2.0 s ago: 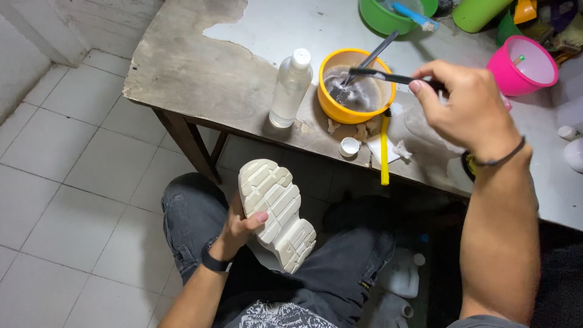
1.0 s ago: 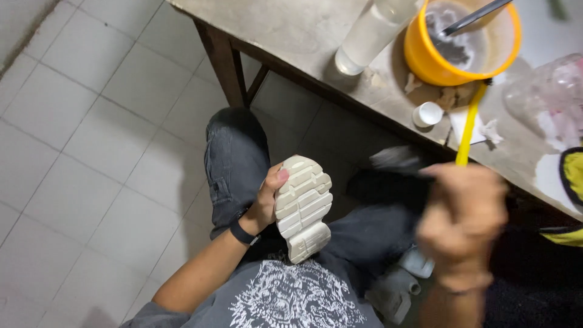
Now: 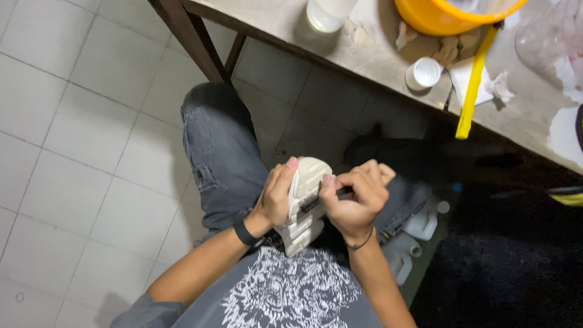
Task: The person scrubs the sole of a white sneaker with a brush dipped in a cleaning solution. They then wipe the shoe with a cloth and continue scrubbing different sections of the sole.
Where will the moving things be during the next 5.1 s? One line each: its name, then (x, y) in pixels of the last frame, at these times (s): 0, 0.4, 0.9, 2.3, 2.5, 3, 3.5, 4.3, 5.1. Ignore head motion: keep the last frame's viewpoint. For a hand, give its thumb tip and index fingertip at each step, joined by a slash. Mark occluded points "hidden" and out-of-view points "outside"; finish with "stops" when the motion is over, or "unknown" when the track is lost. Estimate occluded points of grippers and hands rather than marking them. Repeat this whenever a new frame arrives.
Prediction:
white sneaker: (303, 204) (306, 202) (305, 205) (317, 217) (318, 218) (321, 219) (323, 219) (318, 213) (320, 211)
black scrubbing brush: (337, 192) (368, 174) (365, 175) (365, 196) (368, 196) (374, 192) (375, 184) stops
left hand: (296, 160)/(311, 184) (294, 165)/(306, 187) (297, 170)/(313, 190) (321, 179)/(329, 199) (324, 177)/(331, 200) (324, 176)/(332, 202) (325, 179)/(336, 197) (307, 176)/(320, 197) (309, 170)/(322, 193)
right hand: (325, 172)/(337, 193) (364, 153)/(369, 173) (359, 157)/(366, 175) (346, 176)/(361, 196) (348, 177)/(367, 195) (355, 176)/(375, 189) (362, 169)/(384, 178) (363, 163)/(374, 171) (365, 161)/(373, 172)

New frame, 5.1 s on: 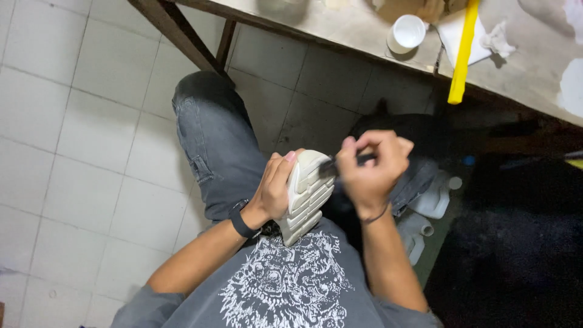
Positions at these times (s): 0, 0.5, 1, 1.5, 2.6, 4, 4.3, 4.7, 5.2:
black scrubbing brush: (357, 160) (361, 153) (341, 170) (330, 179) (333, 185) (340, 184) (334, 188) (360, 165) (353, 169)
left hand: (290, 153)/(308, 176) (289, 152)/(301, 176) (281, 150)/(293, 175) (281, 145)/(296, 171) (286, 148)/(293, 176) (288, 150)/(296, 176) (289, 149)/(295, 176) (291, 148)/(298, 178) (302, 150)/(310, 179)
right hand: (349, 139)/(358, 149) (354, 133)/(364, 143) (331, 149)/(340, 156) (320, 161)/(330, 165) (323, 168)/(334, 171) (330, 166)/(337, 169) (334, 163)/(338, 168) (354, 147)/(364, 149) (343, 151)/(351, 149)

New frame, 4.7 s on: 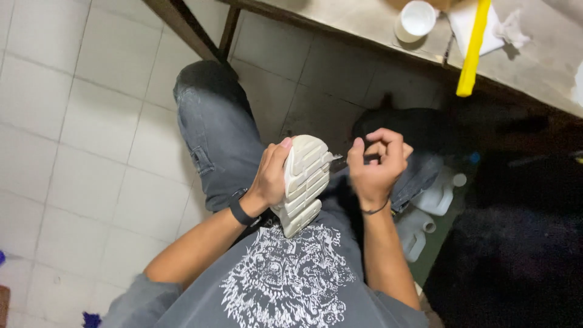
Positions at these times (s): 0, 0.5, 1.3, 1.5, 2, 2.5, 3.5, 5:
white sneaker: (303, 184) (306, 189) (310, 194) (309, 197) (312, 200) (310, 199) (308, 194) (304, 190)
black scrubbing brush: (363, 159) (355, 163) (365, 151) (356, 165) (362, 162) (360, 166) (361, 161) (331, 180)
left hand: (292, 141)/(299, 172) (303, 143)/(311, 173) (309, 148)/(314, 179) (312, 147)/(312, 181) (314, 151)/(313, 184) (314, 151)/(317, 178) (304, 153)/(312, 174) (298, 140)/(303, 171)
right hand: (358, 141)/(368, 143) (346, 144)/(354, 143) (344, 138)/(353, 133) (336, 146)/(340, 142) (345, 142)/(347, 141) (340, 147)/(346, 145) (347, 140)/(351, 139) (323, 164)/(326, 162)

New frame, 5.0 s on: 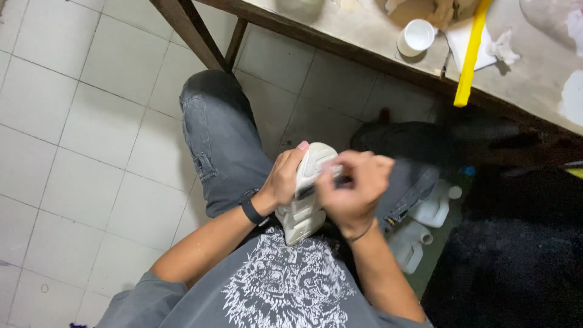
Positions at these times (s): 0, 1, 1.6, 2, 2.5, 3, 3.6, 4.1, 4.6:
white sneaker: (307, 193) (307, 189) (305, 190) (303, 185) (281, 179) (283, 205) (283, 194) (275, 183) (291, 190)
black scrubbing brush: (335, 181) (356, 167) (350, 176) (335, 179) (474, 48) outside outside (344, 161) (337, 172)
left hand: (302, 144)/(306, 174) (300, 142)/(303, 172) (297, 142)/(301, 172) (295, 136)/(299, 167) (263, 95)/(295, 113) (276, 125)/(282, 157) (259, 111)/(295, 135) (258, 112)/(273, 140) (284, 114)/(298, 147)
right hand: (327, 166)/(331, 164) (352, 148)/(362, 148) (343, 155)/(349, 155) (325, 161)/(331, 163) (494, 73)/(504, 45) outside outside (333, 140)/(344, 145) (327, 150)/(340, 162)

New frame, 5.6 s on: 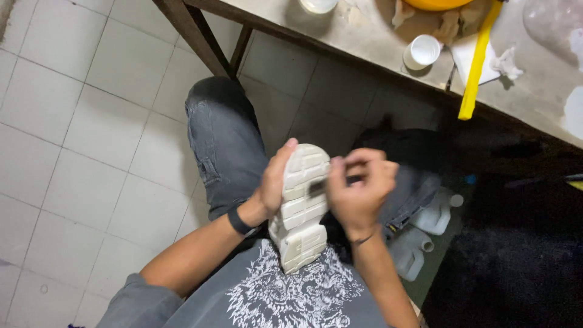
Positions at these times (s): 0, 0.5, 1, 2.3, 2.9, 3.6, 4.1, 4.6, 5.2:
black scrubbing brush: (348, 180) (360, 176) (346, 184) (327, 191) (347, 169) (327, 195) (342, 184) (349, 175) (329, 189)
left hand: (301, 135)/(307, 164) (297, 136)/(305, 166) (309, 137)/(314, 168) (317, 146)/(323, 171) (310, 145)/(316, 174) (317, 143)/(320, 170) (310, 140)/(311, 170) (310, 140)/(313, 168) (314, 145)/(316, 169)
right hand: (337, 158)/(346, 162) (349, 156)/(360, 158) (337, 162)/(345, 165) (312, 172)/(316, 173) (330, 151)/(331, 148) (312, 176)/(316, 171) (324, 162)/(331, 158) (331, 153)/(334, 157) (312, 168)/(318, 167)

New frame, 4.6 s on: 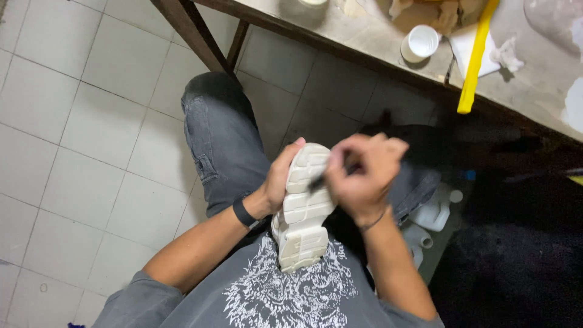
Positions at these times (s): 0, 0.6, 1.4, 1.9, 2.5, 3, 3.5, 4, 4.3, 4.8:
white sneaker: (304, 207) (304, 206) (303, 209) (301, 207) (301, 207) (305, 207) (306, 213) (310, 212) (311, 211) (321, 216)
black scrubbing brush: (348, 170) (328, 185) (346, 187) (359, 183) (358, 182) (341, 186) (348, 187) (373, 184) (361, 191) (376, 180)
left hand: (309, 135)/(312, 164) (313, 140)/(315, 165) (314, 134)/(318, 162) (304, 126)/(305, 164) (299, 131)/(312, 161) (300, 139)/(312, 163) (308, 142)/(317, 171) (308, 137)/(314, 171) (313, 136)/(311, 172) (321, 144)/(324, 177)
right hand: (330, 148)/(333, 152) (310, 163)/(317, 162) (336, 166)/(342, 161) (349, 163)/(355, 158) (346, 161)/(353, 155) (327, 165)/(336, 161) (337, 164)/(343, 160) (364, 160)/(370, 159) (348, 169)/(354, 168) (365, 156)/(370, 154)

